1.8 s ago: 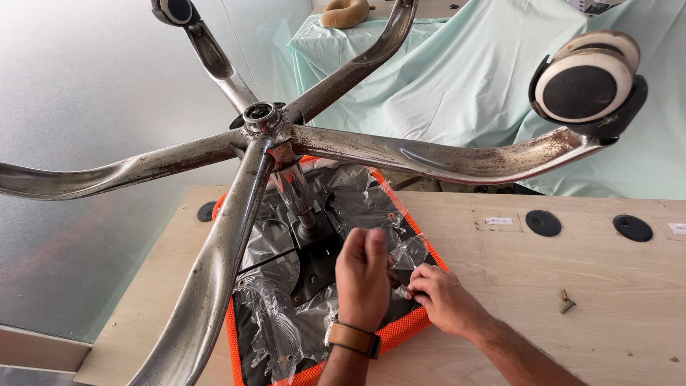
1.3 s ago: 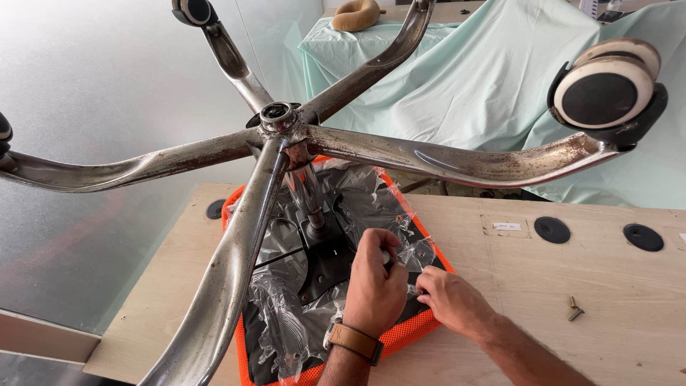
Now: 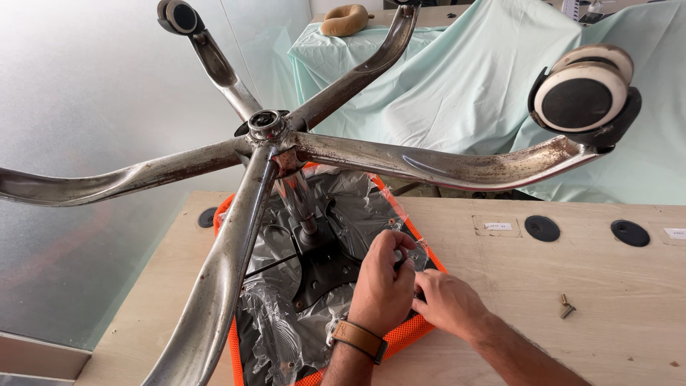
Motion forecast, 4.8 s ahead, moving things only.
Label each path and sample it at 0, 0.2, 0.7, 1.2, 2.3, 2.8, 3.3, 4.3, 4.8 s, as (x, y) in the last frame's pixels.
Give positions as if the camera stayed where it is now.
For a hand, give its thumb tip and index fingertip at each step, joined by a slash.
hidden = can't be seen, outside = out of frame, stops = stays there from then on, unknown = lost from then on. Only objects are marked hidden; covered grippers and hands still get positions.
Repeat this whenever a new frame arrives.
black and red screwdriver with silver cap: (400, 263) (405, 262) (402, 258) (399, 254) (392, 258) (397, 262) (384, 263) stops
left hand: (405, 263)/(409, 247) (413, 264)/(416, 249) (411, 259)/(413, 245) (409, 255)/(409, 240) (402, 258)/(402, 245) (406, 264)/(409, 246) (397, 262)/(395, 248) (391, 253)/(394, 250) (392, 260)/(396, 257)
right hand: (412, 304)/(423, 294) (418, 300)/(425, 295) (412, 305)/(425, 300) (424, 304)/(415, 292) (411, 306)/(420, 298) (424, 300)/(418, 294) (418, 306)/(408, 276) (415, 299)/(415, 288) (417, 299)/(416, 287)

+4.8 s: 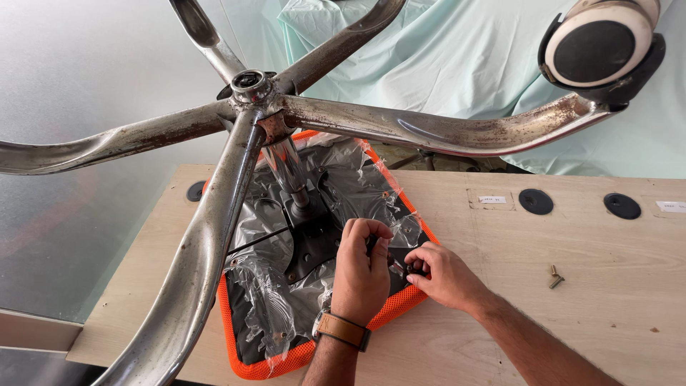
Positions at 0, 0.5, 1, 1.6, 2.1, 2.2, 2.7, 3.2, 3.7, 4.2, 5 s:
black and red screwdriver with silver cap: (375, 246) (393, 240) (394, 235) (413, 231) (413, 229) (416, 228) (412, 233) (404, 229) (400, 228) (405, 234) (405, 235)
left hand: (383, 238)/(387, 235) (403, 236)/(406, 230) (403, 231)/(409, 224) (431, 228)/(409, 216) (430, 221)/(408, 216) (417, 234)/(422, 203) (434, 230)/(411, 207) (416, 224)/(394, 230) (412, 220)/(389, 232) (428, 229)/(400, 237) (423, 225)/(411, 217)

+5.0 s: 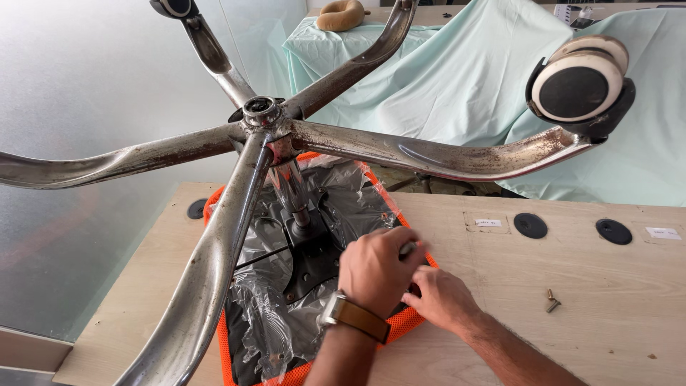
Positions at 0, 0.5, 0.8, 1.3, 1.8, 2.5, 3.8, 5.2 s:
black and red screwdriver with silver cap: (406, 253) (402, 253) (416, 254) (413, 248) (411, 242) (413, 251) (420, 233) (307, 257)
left hand: (424, 244)/(413, 235) (426, 246)/(412, 235) (419, 253)/(426, 232) (433, 264)/(441, 234) (419, 233)/(419, 234) (431, 257)/(429, 233) (428, 235)/(420, 212) (328, 247)/(309, 248)
right hand: (404, 297)/(413, 287) (401, 297)/(412, 291) (406, 298)/(417, 288) (413, 298)/(417, 283) (404, 299)/(413, 293) (402, 297)/(413, 285) (412, 293)/(414, 286) (379, 268)/(378, 263)

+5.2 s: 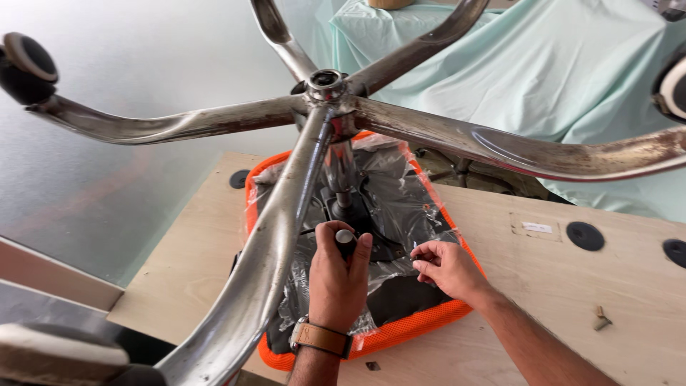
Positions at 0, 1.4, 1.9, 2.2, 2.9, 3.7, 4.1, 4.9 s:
black and red screwdriver with silver cap: (345, 243) (385, 199) (387, 201) (388, 200) (404, 204) (402, 198) (404, 205) (405, 203)
small metal bolt: (415, 248) (396, 248) (398, 248) (400, 249) hidden hidden hidden hidden
left hand: (368, 235)/(348, 234) (396, 200)/(386, 186) (397, 200)/(389, 186) (397, 201)/(391, 185) (401, 201)/(408, 173) (423, 203)/(400, 183) (420, 200)/(411, 175) (398, 197)/(409, 170)
right hand: (413, 262)/(412, 257) (398, 253)/(397, 244) (399, 254)/(399, 247) (398, 255)/(398, 247) (399, 256)/(402, 250) (400, 253)/(400, 257) (402, 253)/(404, 256) (399, 244)/(400, 241)

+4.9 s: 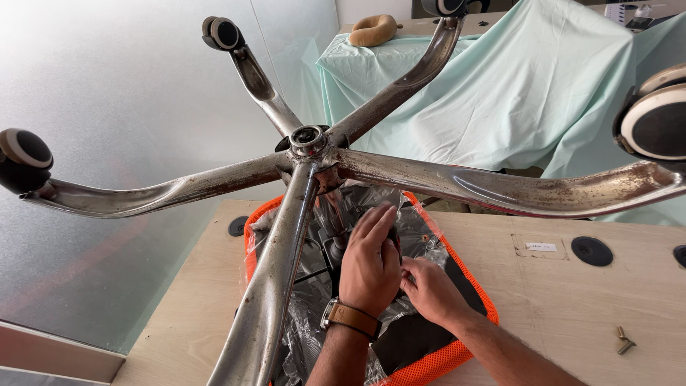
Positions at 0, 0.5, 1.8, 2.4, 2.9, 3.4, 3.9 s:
left hand: (385, 234)/(393, 207) (402, 235)/(389, 211) (395, 233)/(383, 213) (391, 235)/(400, 210) (395, 245)/(411, 216) (380, 233)/(392, 209) (392, 236)/(393, 211)

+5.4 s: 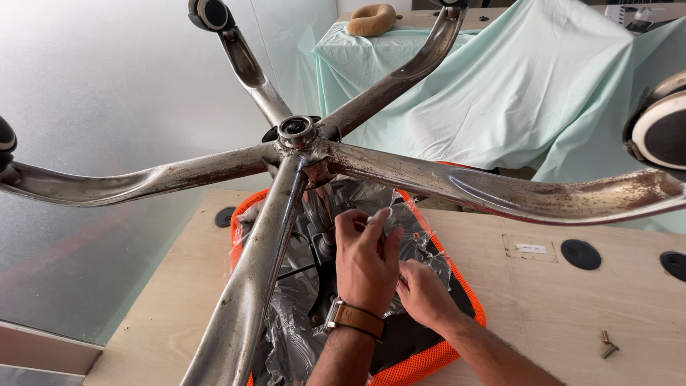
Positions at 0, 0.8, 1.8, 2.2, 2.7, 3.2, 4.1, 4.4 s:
left hand: (396, 233)/(382, 211) (386, 235)/(390, 208) (386, 244)/(365, 225) (407, 248)/(392, 220) (395, 244)/(375, 228) (404, 243)/(385, 214) (400, 245)/(386, 215) (393, 240)/(392, 213)

